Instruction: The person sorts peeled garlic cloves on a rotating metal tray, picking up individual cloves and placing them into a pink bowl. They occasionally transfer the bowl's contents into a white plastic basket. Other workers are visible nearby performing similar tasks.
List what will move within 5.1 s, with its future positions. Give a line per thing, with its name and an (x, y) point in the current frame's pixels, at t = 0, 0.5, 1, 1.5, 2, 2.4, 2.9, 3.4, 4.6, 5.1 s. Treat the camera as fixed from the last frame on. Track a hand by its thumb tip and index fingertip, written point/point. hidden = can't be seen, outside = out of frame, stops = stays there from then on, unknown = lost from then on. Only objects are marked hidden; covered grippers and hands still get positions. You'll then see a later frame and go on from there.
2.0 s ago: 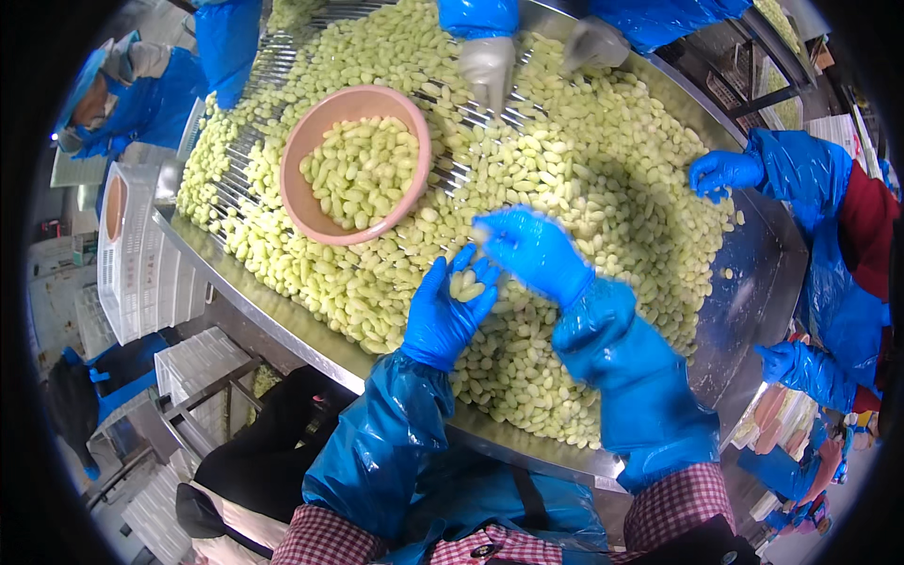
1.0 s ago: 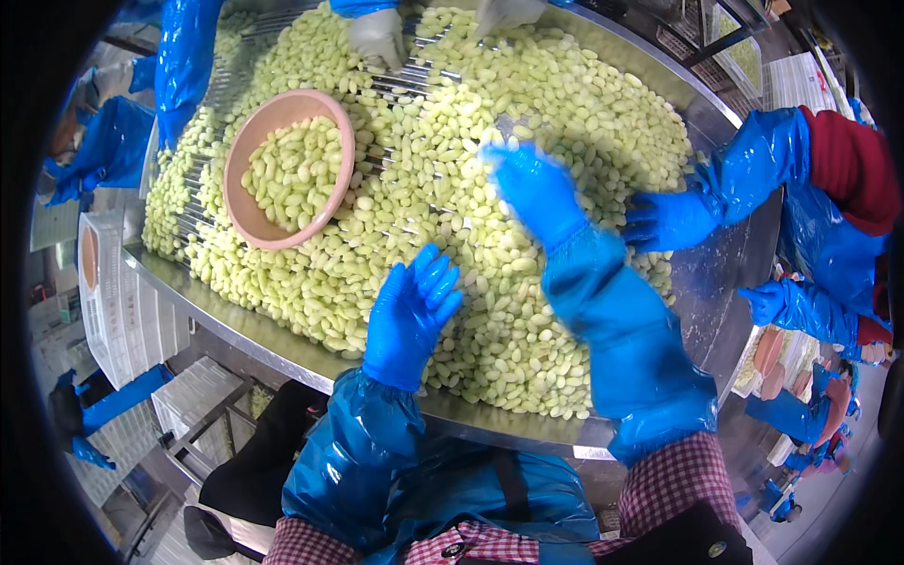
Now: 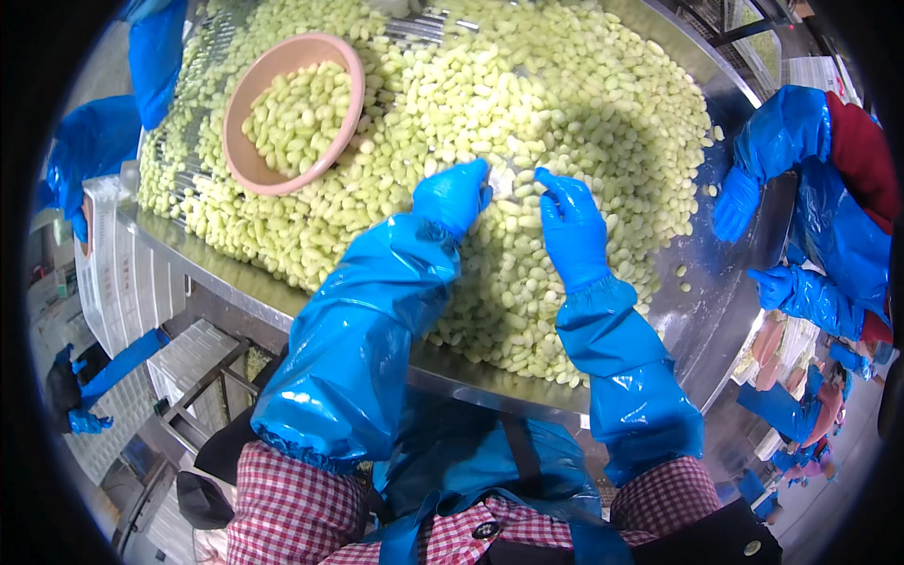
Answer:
handful of garlic cloves: hidden (358, 299) (350, 290) (411, 293) hidden hidden hidden (418, 311) hidden (345, 283)
left hand: (488, 190)/(479, 178) (357, 259)/(374, 248) (340, 262)/(356, 247) (378, 262)/(408, 246) (382, 201)/(383, 180) (337, 244)/(338, 234) (458, 308)/(450, 286) (393, 279)/(419, 293) (387, 251)/(368, 238) (320, 263)/(340, 249)
right hand: (544, 202)/(537, 181) (471, 259)/(466, 244) (518, 282)/(507, 263) (475, 290)/(468, 261) (417, 240)/(415, 232) (567, 271)/(574, 249) (521, 315)/(521, 281) (459, 292)/(450, 272) (402, 283)/(396, 268) (365, 303)/(356, 259)

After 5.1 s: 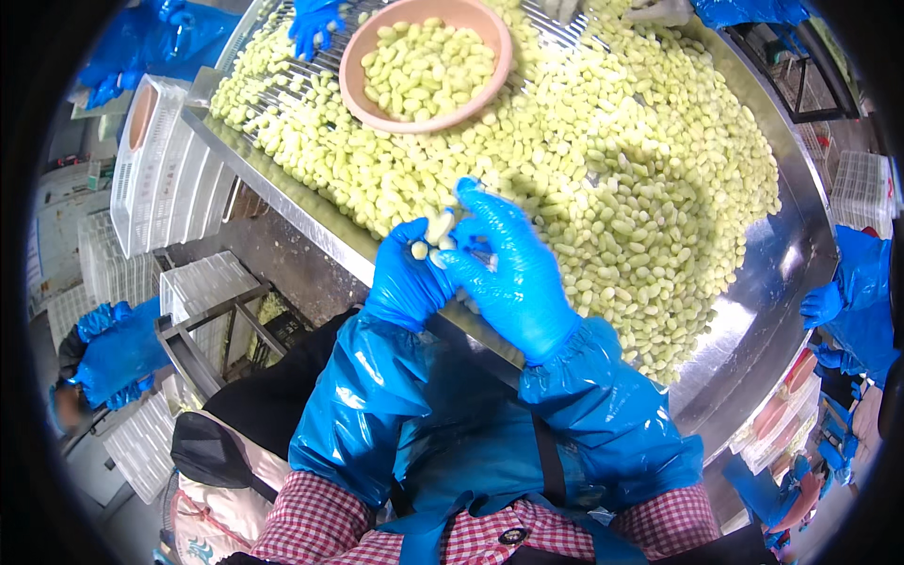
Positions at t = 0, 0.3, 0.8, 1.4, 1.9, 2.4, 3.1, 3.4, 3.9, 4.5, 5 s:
handful of garlic cloves: hidden hidden hidden hidden (551, 240) (561, 250) (575, 265) (582, 276) (539, 291) (570, 245) (563, 242)
left hand: (416, 211)/(439, 204) (378, 129)/(387, 112) (459, 172)/(450, 166) (453, 188)/(451, 182) (538, 213)/(550, 212) (567, 244)/(571, 220) (589, 243)/(596, 232) (585, 245)/(599, 248) (553, 272)/(560, 245) (570, 215)/(583, 211) (568, 212)/(580, 210)
right hand: (465, 259)/(470, 213) (579, 259)/(591, 222) (580, 330)/(599, 288) (623, 238)/(622, 224) (626, 199)/(623, 183) (673, 220)/(677, 213) (679, 226)/(674, 210) (685, 188)/(707, 163) (693, 148)/(691, 132) (674, 132)/(673, 121) (671, 116)/(674, 108)

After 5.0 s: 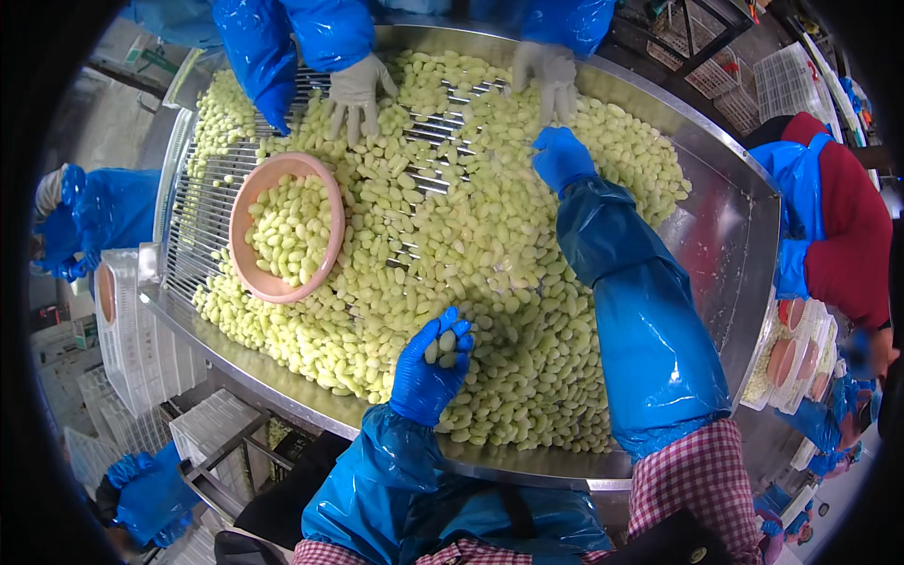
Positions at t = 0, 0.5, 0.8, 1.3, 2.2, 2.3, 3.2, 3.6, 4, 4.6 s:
pink plastic bowl: (287, 227) (287, 227) (287, 227) (297, 220) (220, 230) (221, 232) (380, 220) (371, 193) stops
pile of peeled garlic cloves: (466, 254) (466, 254) (466, 254) (458, 276) (430, 224) (422, 216) (303, 221) (314, 238) (283, 251) (290, 243)
left hand: (435, 323)/(452, 311) (430, 317)/(445, 304) (303, 304)/(314, 272) (268, 282)/(277, 281) (199, 301)/(211, 295) (204, 305)/(216, 299) (292, 262)/(275, 229) (242, 296)/(224, 270) (247, 313)/(224, 282) (276, 308)/(262, 293)
right hand: (537, 153)/(538, 141) (494, 249)/(489, 224) (541, 198)/(546, 165) (482, 380)/(478, 338) (284, 284)/(282, 237) (273, 311)/(265, 264) (460, 275)/(464, 264) (445, 395)/(462, 342) (268, 318)/(258, 270) (321, 355)/(340, 321)

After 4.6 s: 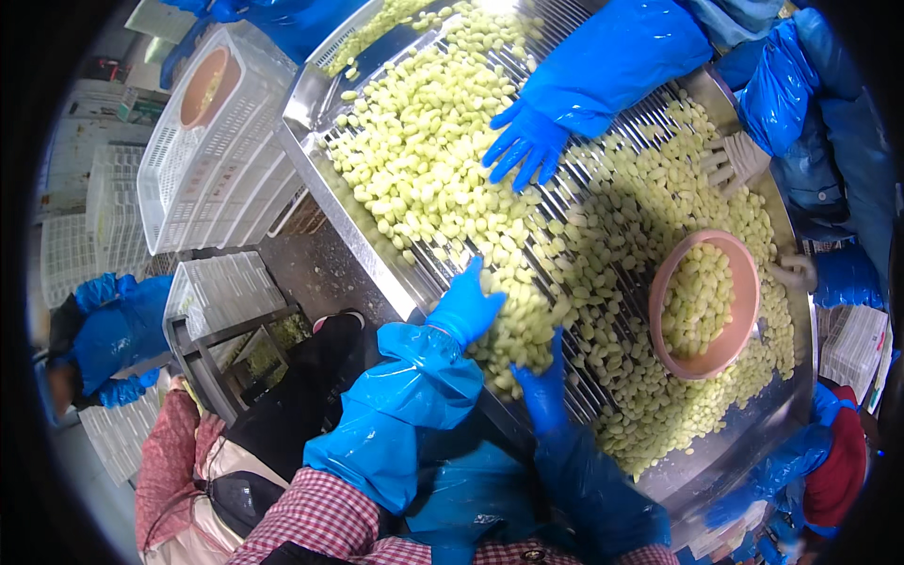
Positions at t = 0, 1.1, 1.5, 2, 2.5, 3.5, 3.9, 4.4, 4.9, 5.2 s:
pink plastic bowl: (703, 305) (703, 305) (703, 305) (703, 305) (703, 305) (703, 305) (703, 305) (696, 290) (686, 272) (703, 275)
pile of peeled garlic cloves: (530, 219) (526, 217) (536, 237) (557, 255) (557, 255) (557, 255) (592, 323) (589, 322) (589, 314) (525, 290)
left hand: (503, 291)/(475, 251) (507, 366)/(533, 337) (486, 267)/(490, 250) (454, 224)/(452, 211) (475, 266)/(471, 256) (662, 247)/(641, 205) (542, 342)/(560, 320) (633, 299)/(624, 275) (584, 294)/(585, 274) (599, 298)/(598, 264)
right hand: (516, 363)/(539, 334) (549, 398)/(574, 360) (628, 459)/(653, 444) (527, 346)/(517, 320) (477, 264)/(472, 254) (636, 451)/(657, 433) (606, 453)/(630, 430) (654, 406)/(675, 386) (747, 347)/(761, 337) (674, 296)/(690, 266)

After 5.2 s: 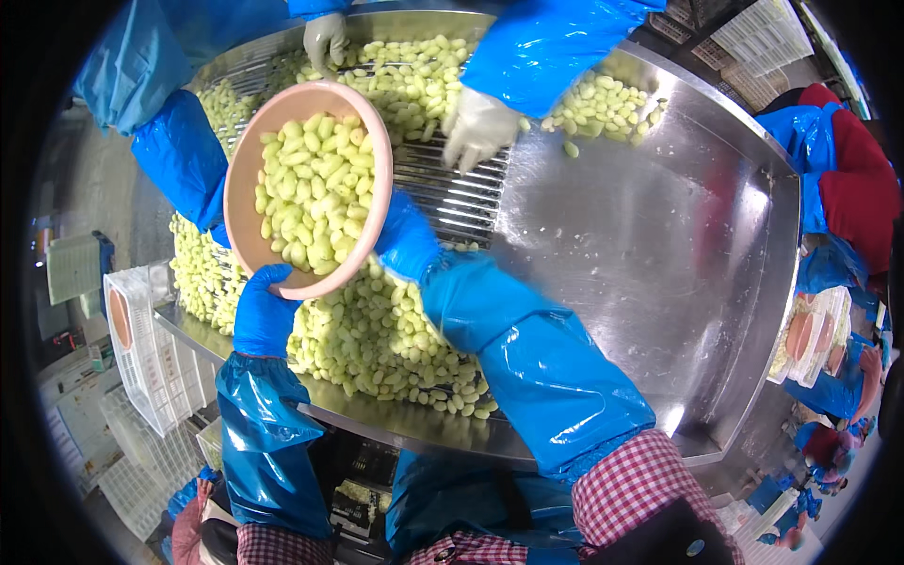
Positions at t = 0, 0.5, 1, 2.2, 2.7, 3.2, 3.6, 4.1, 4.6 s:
pink plastic bowl: (308, 189) (302, 191) (320, 200) (347, 304) (400, 268) (374, 226) stops
pile of peeled garlic cloves: (360, 290) (362, 308) (328, 325) (299, 198) (282, 220) stops
left hand: (286, 280)/(281, 256) (276, 273)/(277, 256) (282, 274)/(283, 257) (323, 370)/(333, 366) (374, 310)/(377, 293) (290, 357)/(288, 337) (243, 285)/(243, 273) (260, 299)/(264, 293) (225, 273)/(224, 265)
right hand: (360, 213)/(361, 173) (469, 309)/(484, 264) (568, 380)/(577, 335) (489, 215)/(490, 224) (461, 225)/(463, 189) (293, 226)/(294, 219) (259, 305)/(257, 300) (286, 305)/(281, 302) (291, 296)/(287, 289)

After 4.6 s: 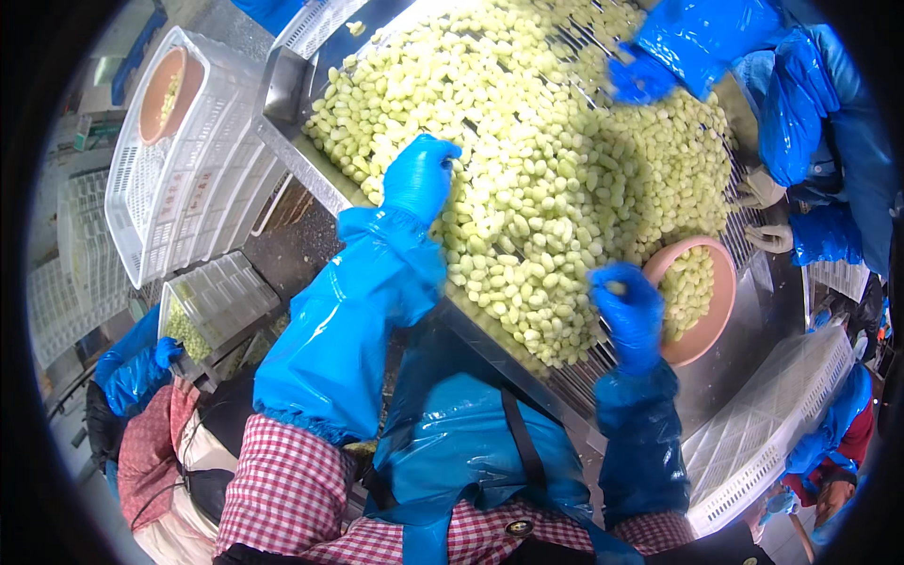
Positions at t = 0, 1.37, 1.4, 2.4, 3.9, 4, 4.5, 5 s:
pile of peeled garlic cloves: (523, 169) (523, 169) (523, 169) (515, 136) (518, 163) (514, 156) (493, 151) (465, 108)
left hand: (450, 162)/(456, 152) (485, 115)/(489, 98) (488, 105)/(494, 89) (461, 149)/(457, 109) (304, 116)/(272, 99) stops
right hand: (597, 296)/(598, 287) (668, 307)/(675, 281) (661, 313)/(666, 288) (630, 312)/(639, 275) (533, 249)/(566, 238) (454, 219)/(482, 188) (554, 304)/(579, 296) (409, 108)/(407, 79)

